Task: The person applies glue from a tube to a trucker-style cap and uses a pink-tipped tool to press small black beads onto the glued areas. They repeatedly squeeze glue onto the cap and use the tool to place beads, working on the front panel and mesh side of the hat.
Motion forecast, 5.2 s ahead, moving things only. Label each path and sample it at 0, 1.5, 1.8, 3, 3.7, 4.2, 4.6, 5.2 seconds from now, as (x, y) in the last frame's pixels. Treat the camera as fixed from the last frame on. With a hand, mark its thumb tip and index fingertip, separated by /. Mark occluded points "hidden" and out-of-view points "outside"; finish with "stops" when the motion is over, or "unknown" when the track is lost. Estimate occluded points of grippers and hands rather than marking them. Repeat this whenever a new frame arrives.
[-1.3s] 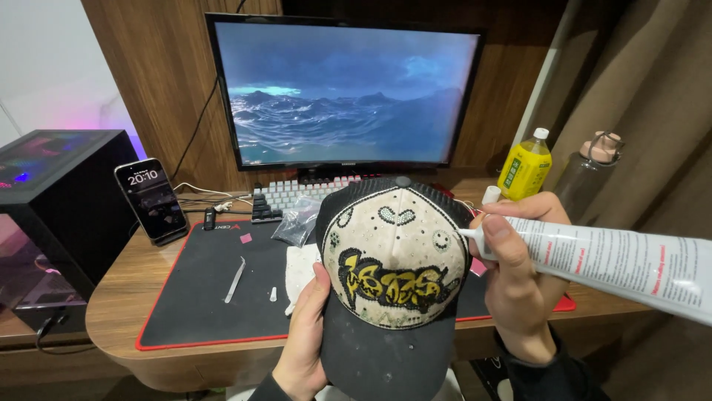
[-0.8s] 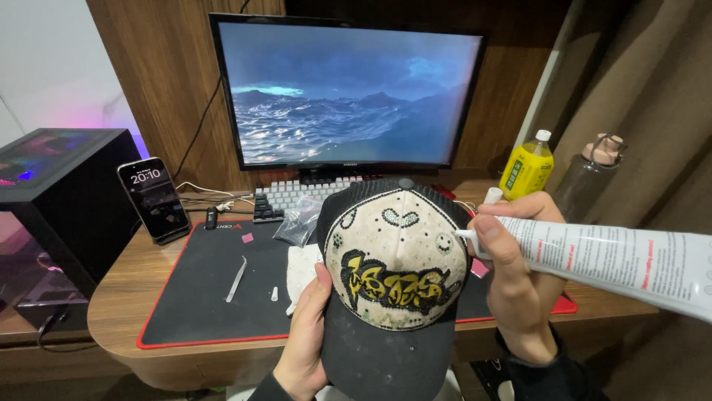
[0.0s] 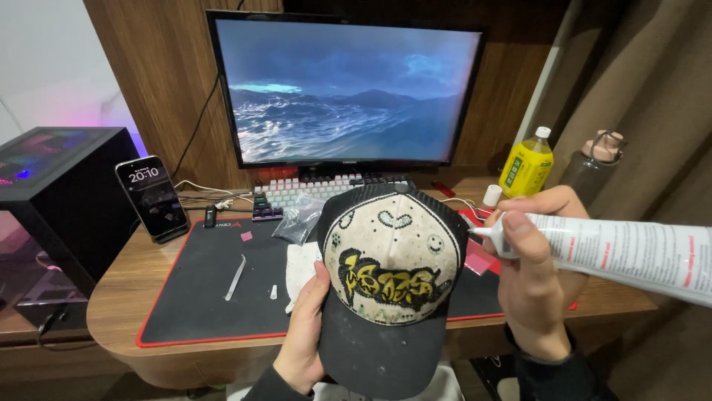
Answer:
black and cream trucker cap: (389, 285) (168, 196) (108, 190) (111, 194) (117, 195) (123, 196) (135, 196) (137, 197)
white glue tube: (612, 250) (478, 197) (434, 220) (422, 236) (424, 250) stops
white pink-tipped picker pen: hidden (387, 270) (387, 270) (387, 270) (387, 270) (384, 263) (366, 225) (350, 236)
left hand: (320, 261)/(361, 254) (106, 209)/(147, 196) (50, 225)/(87, 204) (49, 226)/(87, 206) (55, 223)/(95, 203) (62, 225)/(99, 202) (73, 222)/(115, 201) (74, 222)/(118, 202)
right hand: (514, 213)/(511, 215) (446, 192)/(459, 204) (424, 211)/(429, 191) (421, 251)/(402, 221) (393, 258)/(379, 262) (398, 242)/(380, 241) (354, 238)/(354, 239) (334, 251)/(331, 254)

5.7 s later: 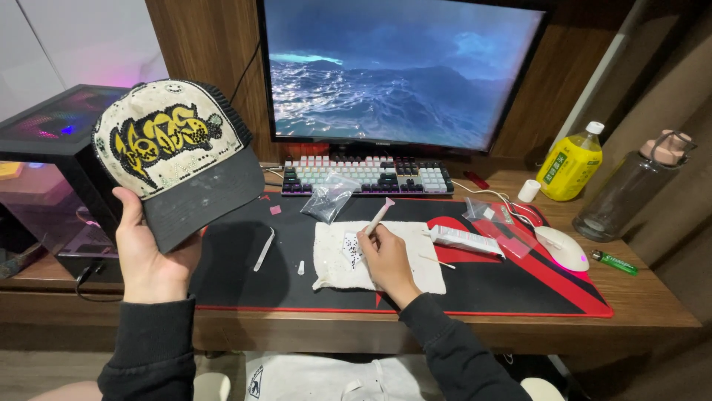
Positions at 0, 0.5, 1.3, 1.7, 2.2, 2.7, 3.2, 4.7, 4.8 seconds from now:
black and cream trucker cap: (177, 162) (179, 163) (228, 175) (358, 225) (391, 245) (396, 251) stops
white pink-tipped picker pen: (378, 217) (378, 217) (416, 189) (495, 181) (590, 225) (601, 256) (588, 256) (585, 253) (592, 254)
left hand: (117, 181)/(157, 165) (119, 183)/(156, 164) (166, 180)/(206, 171) (300, 216)/(337, 216) (318, 221)/(366, 216) stops
right hand: (360, 233)/(360, 244) (360, 233)/(360, 244) (399, 193)/(395, 200) (462, 183)/(460, 194) (509, 207)/(502, 209) (504, 223)/(499, 223) (492, 221)/(484, 219) (491, 220)/(484, 219) (500, 219)/(491, 221)

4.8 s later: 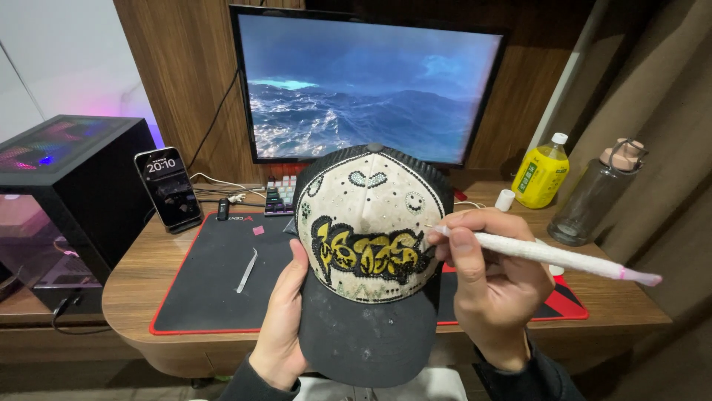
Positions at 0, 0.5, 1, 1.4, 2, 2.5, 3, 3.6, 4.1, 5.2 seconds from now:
black and cream trucker cap: (373, 262) (353, 244) (248, 194) (230, 189) (235, 188) (241, 191) (246, 193) (273, 205) (356, 248) (363, 256)
white pink-tipped picker pen: (543, 253) (505, 197) (391, 224) (378, 238) (366, 241) (363, 237) (362, 238) (423, 194) (518, 215) (529, 229)
left hand: (298, 241)/(346, 228) (291, 235)/(335, 229) (179, 197)/(227, 186) (166, 197)/(208, 182) (168, 199)/(213, 185) (178, 202)/(221, 188) (177, 203)/(223, 189) (207, 204)/(255, 197) (286, 232)/(331, 226) (287, 234)/(336, 224)
right hand: (462, 225)/(455, 228) (459, 187)/(449, 195) (362, 235)/(363, 238) (357, 250)/(360, 254) (345, 255)/(348, 252) (344, 248)/(346, 252) (343, 250)/(346, 253) (401, 196)/(396, 203) (450, 202)/(455, 199) (452, 212)/(448, 215)

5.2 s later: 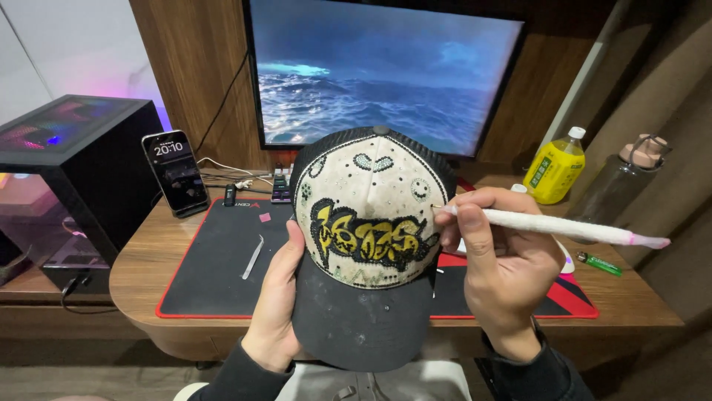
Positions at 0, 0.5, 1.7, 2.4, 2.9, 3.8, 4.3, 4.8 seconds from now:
black and cream trucker cap: (370, 247) (368, 246) (222, 171) (241, 178) (246, 181) (249, 181) (283, 199) (355, 244)
white pink-tipped picker pen: (550, 225) (546, 221) (386, 215) (377, 222) (375, 222) (382, 221) (434, 193) (524, 212)
left hand: (294, 221)/(344, 213) (293, 222)/(341, 214) (158, 179)/(202, 164) (176, 181)/(218, 171) (181, 180)/(224, 171) (183, 182)/(224, 173) (223, 194)/(266, 192) (291, 221)/(336, 218)
right hand: (467, 204)/(462, 207) (464, 203)/(462, 203) (357, 229)/(360, 229) (354, 236)/(359, 236) (354, 237)/(359, 238) (356, 232)/(362, 233) (406, 190)/(404, 198) (456, 197)/(453, 205)

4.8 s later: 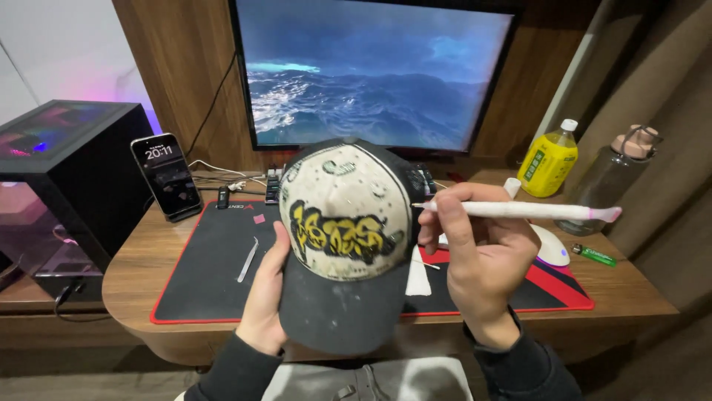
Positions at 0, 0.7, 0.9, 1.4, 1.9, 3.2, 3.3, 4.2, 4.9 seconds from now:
black and cream trucker cap: (348, 245) (357, 250) (357, 248) (356, 248) (356, 250) (321, 221) (317, 221) (233, 200) (238, 200)
white pink-tipped picker pen: (516, 209) (531, 212) (528, 210) (527, 210) (524, 210) (425, 205) (413, 212) (378, 214) (367, 218)
left hand: (283, 224)/(329, 219) (285, 227)/(334, 217) (284, 226)/(332, 219) (284, 225)/(334, 219) (284, 225)/(333, 217) (263, 210)/(298, 209) (259, 212)/(292, 211) (173, 197)/(213, 193) (179, 197)/(216, 195)
right hand: (447, 196)/(445, 203) (453, 195)/(450, 202) (450, 193)/(449, 199) (451, 193)/(449, 199) (447, 195)/(445, 201) (399, 199)/(395, 204) (383, 211)/(382, 214) (356, 225)/(360, 230) (346, 232)/(350, 236)

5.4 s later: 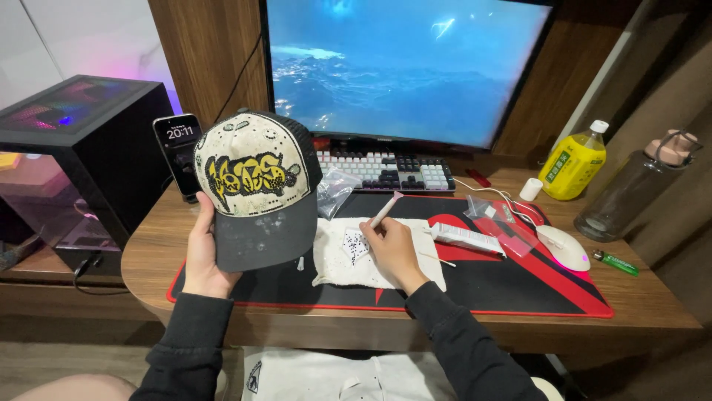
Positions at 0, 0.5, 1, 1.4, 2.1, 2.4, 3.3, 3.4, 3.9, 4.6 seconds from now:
black and cream trucker cap: (258, 189) (274, 197) (345, 236) (354, 242) (354, 242) (354, 241) (281, 189) (275, 187) (282, 189) (284, 190)
white pink-tipped picker pen: (383, 213) (414, 203) (497, 200) (510, 202) (509, 199) (505, 196) (450, 187) (430, 195) (398, 222) (392, 227)
left hand: (201, 182)/(239, 183) (219, 187)/(256, 186) (288, 203)/(315, 215) (295, 199)/(325, 215) (292, 200)/(326, 213) (291, 212)/(327, 207) (219, 174)/(260, 172) (210, 172)/(252, 167) (217, 175)/(256, 172) (222, 176)/(259, 172)
right hand: (361, 227)/(366, 230) (385, 208)/(382, 214) (441, 193)/(431, 200) (451, 194)/(440, 202) (446, 191)/(439, 196) (447, 192)/(441, 198) (412, 187)/(411, 195) (398, 200)/(398, 207) (375, 238)/(378, 241) (371, 239)/(375, 245)

